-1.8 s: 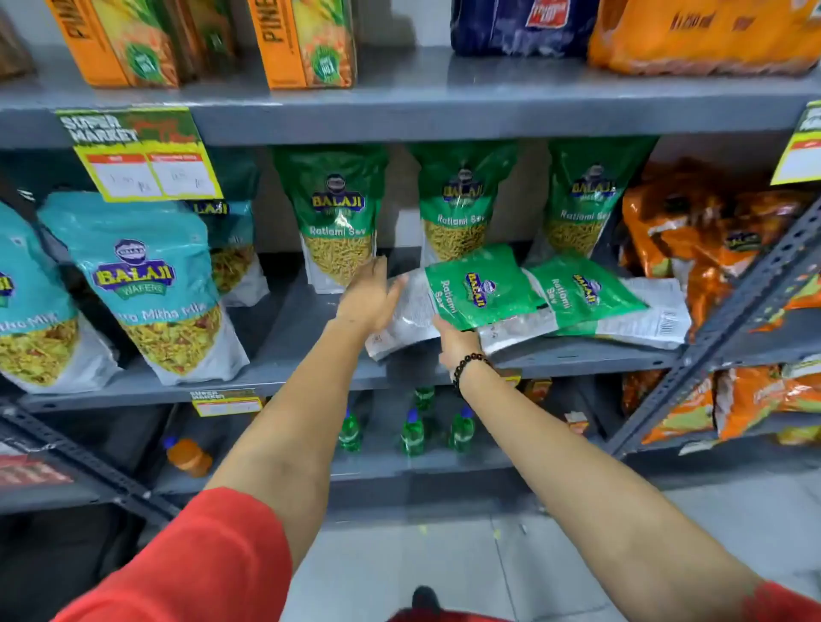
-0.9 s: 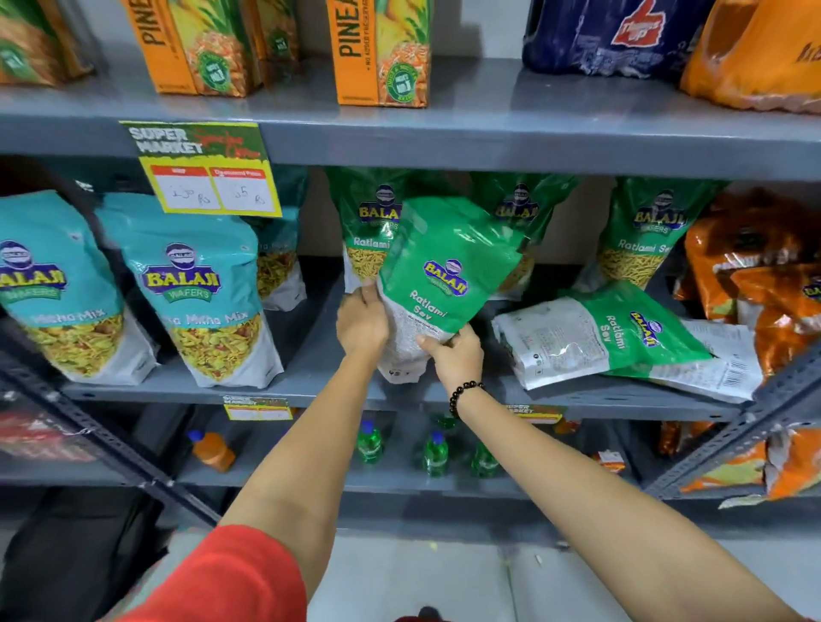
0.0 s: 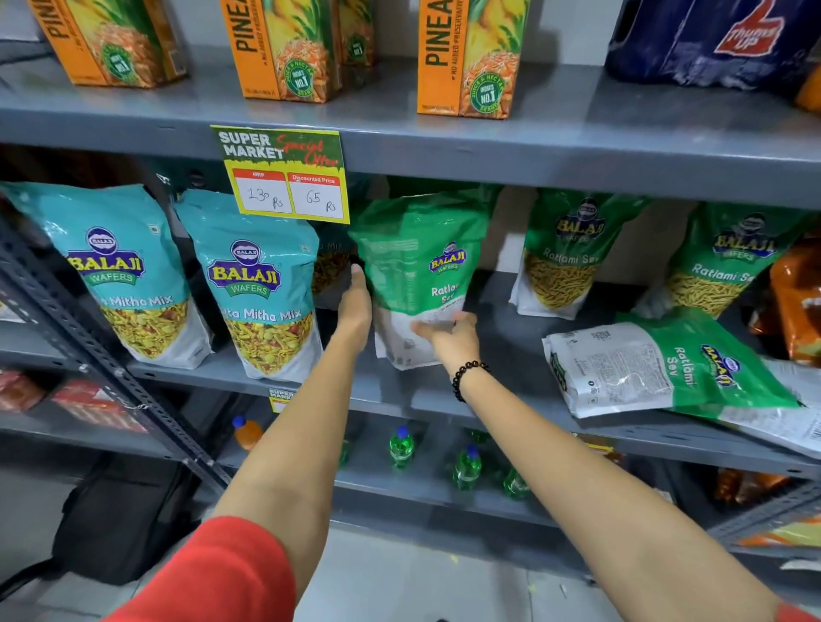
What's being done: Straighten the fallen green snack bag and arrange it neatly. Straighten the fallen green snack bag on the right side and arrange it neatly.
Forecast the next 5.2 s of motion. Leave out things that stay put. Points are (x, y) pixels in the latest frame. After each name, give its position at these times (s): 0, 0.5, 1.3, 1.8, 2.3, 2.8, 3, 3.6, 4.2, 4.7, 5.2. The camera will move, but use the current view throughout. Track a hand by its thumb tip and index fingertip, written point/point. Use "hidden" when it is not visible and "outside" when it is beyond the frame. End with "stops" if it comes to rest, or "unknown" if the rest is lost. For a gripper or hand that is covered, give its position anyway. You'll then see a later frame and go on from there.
green Balaji Ratlami Sev bag: (421, 278) (409, 294) (428, 276) (429, 274) (425, 287) (418, 313) (418, 319) stops
green Balaji Ratlami Sev bag: (665, 368) (665, 368) (665, 368) (665, 368) (665, 368) (665, 368) (665, 368) (661, 364) (642, 367) (629, 350) (563, 292)
left hand: (355, 262)/(365, 277) (348, 290)/(371, 309) (376, 271)/(374, 274) (411, 307)/(399, 292) (404, 316)/(393, 305) (399, 345)/(385, 333) (397, 351)/(383, 340) (457, 411)/(429, 427) (650, 324)/(609, 316) (598, 295)/(578, 314) (507, 291)/(506, 310)
right hand: (413, 326)/(448, 317) (423, 333)/(433, 310) (477, 314)/(469, 311) (437, 328)/(454, 304) (441, 324)/(458, 315) (438, 354)/(454, 345) (437, 360)/(455, 353) (557, 350)/(574, 347) (666, 380)/(683, 408) (631, 363)/(654, 381) (587, 331)/(602, 310)

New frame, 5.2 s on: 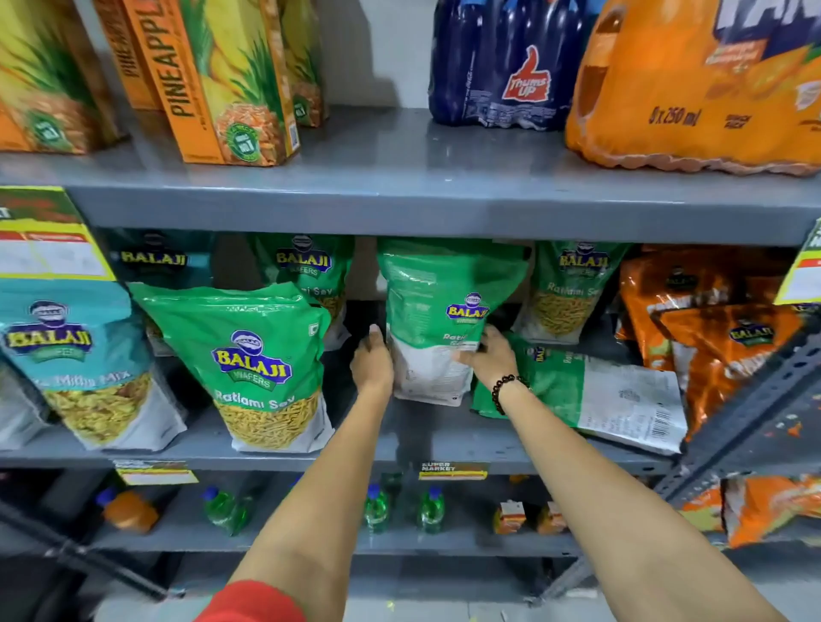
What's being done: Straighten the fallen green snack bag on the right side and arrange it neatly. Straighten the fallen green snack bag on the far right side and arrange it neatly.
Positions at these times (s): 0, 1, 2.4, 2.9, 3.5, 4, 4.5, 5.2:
green Balaji Ratlami Sev bag: (443, 318) (417, 326) (438, 339) (448, 371) stops
green Balaji Ratlami Sev bag: (580, 391) (580, 391) (580, 391) (580, 391) (580, 391) (594, 411) (581, 394) (580, 386)
left hand: (369, 325)/(379, 343) (377, 339)/(388, 352) (433, 377)/(406, 359) (439, 409)/(410, 388) (431, 434)/(400, 455) (566, 437)/(523, 440) (564, 379)/(533, 402) (575, 371)/(533, 394)
right hand: (450, 357)/(466, 334) (436, 386)/(439, 358) (451, 384)/(458, 362) (461, 417)/(469, 393) (480, 418)/(517, 393) (585, 423)/(606, 404) (596, 351)/(594, 361) (612, 355)/(603, 364)

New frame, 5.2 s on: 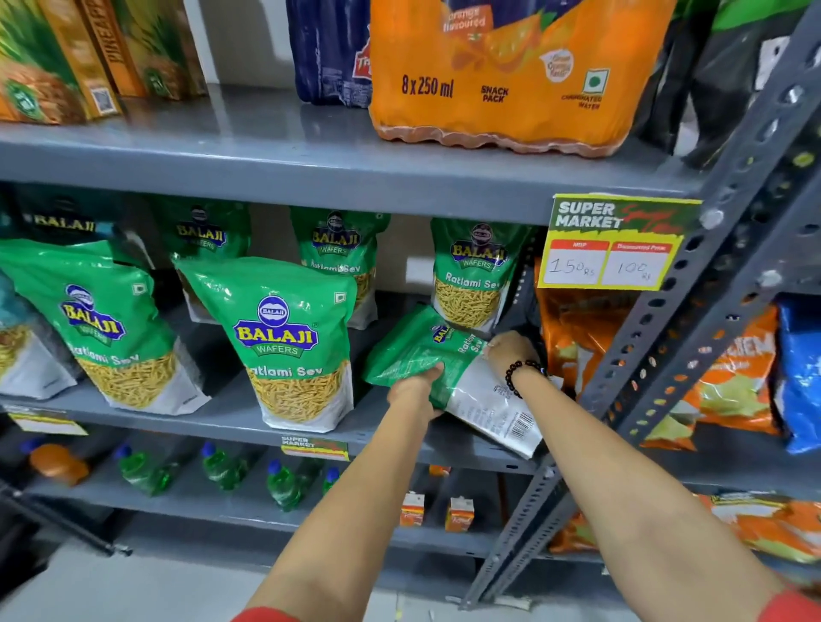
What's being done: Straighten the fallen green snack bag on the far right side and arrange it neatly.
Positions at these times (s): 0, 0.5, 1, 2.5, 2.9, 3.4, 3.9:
green Balaji Ratlami Sev bag: (455, 377) (465, 320) (477, 314) (477, 316) (479, 328) (490, 351) (491, 350)
left hand: (449, 361)/(419, 383) (452, 316)/(407, 311) (439, 314)/(424, 317) (465, 354)/(452, 326) (462, 358)/(445, 338) (469, 388)/(444, 372) (462, 399)/(423, 376)
right hand: (495, 350)/(488, 359) (524, 345)/(508, 328) (475, 372)/(494, 361) (477, 363)/(499, 329) (479, 370)/(490, 344) (486, 401)/(497, 383) (483, 412)/(507, 385)

